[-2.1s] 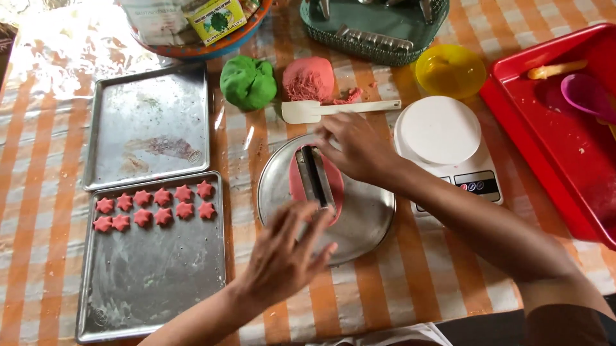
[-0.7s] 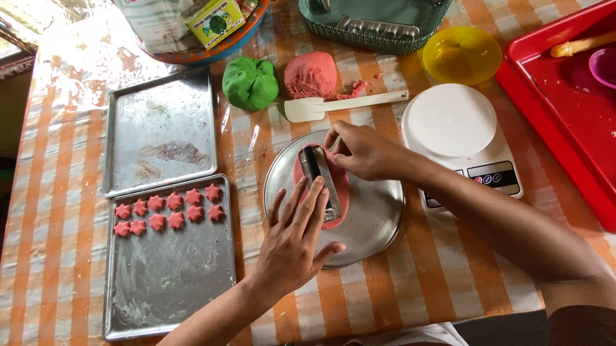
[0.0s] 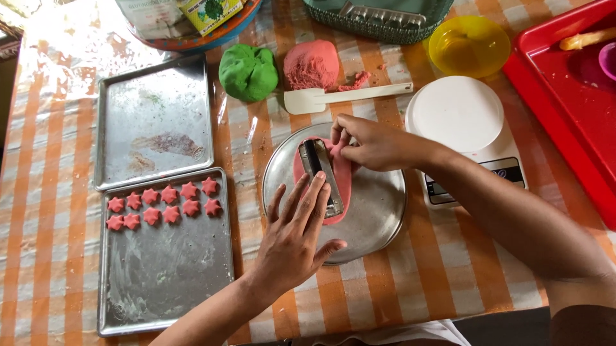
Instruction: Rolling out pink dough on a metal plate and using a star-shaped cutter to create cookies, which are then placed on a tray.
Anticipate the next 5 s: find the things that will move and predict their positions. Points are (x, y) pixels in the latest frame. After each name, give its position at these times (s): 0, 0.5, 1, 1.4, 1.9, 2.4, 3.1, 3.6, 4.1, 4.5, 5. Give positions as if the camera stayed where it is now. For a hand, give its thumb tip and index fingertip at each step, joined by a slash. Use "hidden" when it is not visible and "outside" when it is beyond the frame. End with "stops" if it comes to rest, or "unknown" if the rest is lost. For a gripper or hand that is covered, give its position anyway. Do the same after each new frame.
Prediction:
rolled piece of pink dough: (325, 183) (336, 183) (330, 174) (317, 171) (322, 180) (316, 188) (313, 183) (302, 182) (296, 192) (301, 203) (317, 214)
left hand: (347, 243)/(328, 188) (347, 244)/(326, 186) (347, 244)/(324, 187) (346, 243)/(323, 187) (350, 251)/(330, 190) (296, 183)/(290, 144) (296, 182)/(295, 167) (287, 182)/(285, 158) (293, 199)/(293, 195) (306, 225)/(296, 207) (318, 237)/(295, 232)
right hand: (338, 151)/(333, 149) (345, 157)/(330, 157) (325, 129)/(328, 137) (292, 125)/(296, 140) (298, 157)/(307, 156) (311, 176)/(301, 170) (309, 174)/(306, 157) (305, 174)/(305, 154) (306, 173)/(306, 155) (310, 174)/(305, 153) (308, 169)/(307, 152)

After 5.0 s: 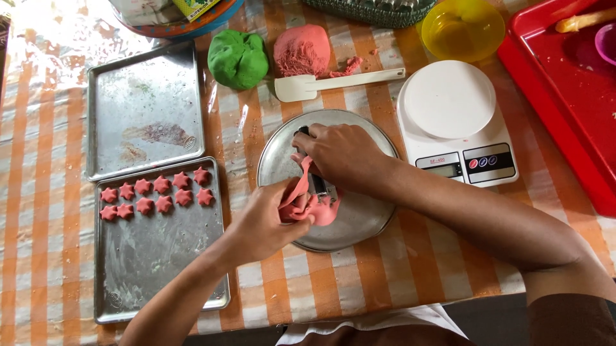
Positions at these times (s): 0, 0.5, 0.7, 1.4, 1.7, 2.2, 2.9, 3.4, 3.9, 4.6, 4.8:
rolled piece of pink dough: (306, 201) (332, 177) (333, 164) (328, 136) (321, 107) (323, 119) (373, 61) (349, 96) stops
left hand: (308, 224)/(284, 219) (324, 193)/(320, 182) (329, 176)/(321, 166) (331, 140)/(313, 110) (334, 111)/(308, 85) (323, 131)/(319, 82) (305, 187)/(292, 159) (295, 182)/(292, 167) (298, 184)/(292, 164) stops
right hand: (299, 156)/(298, 140) (360, 171)/(342, 150) (357, 182)/(357, 167) (338, 152)/(314, 87) (309, 153)/(311, 36) (316, 109)/(286, 98) (357, 60)/(353, 72) (337, 102)/(331, 83) (296, 181)/(294, 119) (299, 183)/(290, 128) (300, 183)/(290, 129)

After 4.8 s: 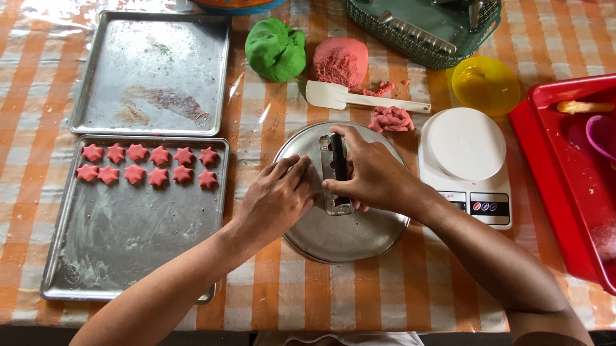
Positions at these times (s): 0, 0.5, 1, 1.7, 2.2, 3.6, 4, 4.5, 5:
left hand: (317, 192)/(312, 165) (314, 195)/(311, 168) (316, 195)/(313, 167) (314, 195)/(313, 168) (315, 193)/(311, 170) (316, 193)/(313, 168) (316, 194)/(312, 174) (325, 193)/(326, 177) (328, 191)/(324, 180)
right hand: (328, 189)/(327, 133) (329, 190)/(327, 134) (327, 196)/(324, 134) (333, 202)/(324, 138) (348, 192)/(320, 136) (354, 164)/(327, 132) (347, 172)/(322, 142) (341, 177)/(313, 150) (341, 181)/(312, 152)

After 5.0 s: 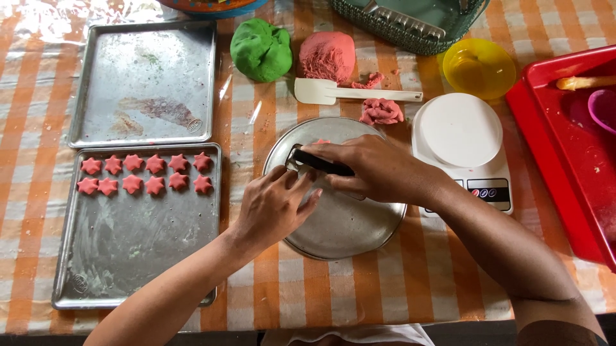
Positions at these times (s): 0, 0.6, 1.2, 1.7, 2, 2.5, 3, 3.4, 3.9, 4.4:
metal cookie cutter with black handle: (325, 169) (323, 174) (322, 174) (320, 178) (314, 173) (314, 175) (313, 181) (313, 182) (313, 172) (317, 170)
left hand: (320, 188)/(316, 177) (320, 189)/(313, 184) (325, 190)/(314, 186) (323, 193)/(312, 190) (321, 192)/(306, 186) (323, 193)/(305, 190) (324, 204)/(306, 189) (325, 201)/(303, 196) (315, 190)/(299, 188) (324, 200)/(323, 189)
right hand: (330, 177)/(299, 150) (327, 182)/(299, 156) (326, 184)/(296, 159) (326, 189)/(294, 164) (324, 185)/(293, 162) (321, 184)/(290, 160) (317, 190)/(289, 163) (313, 188)/(288, 166) (313, 187)/(291, 159) (315, 170)/(299, 156)

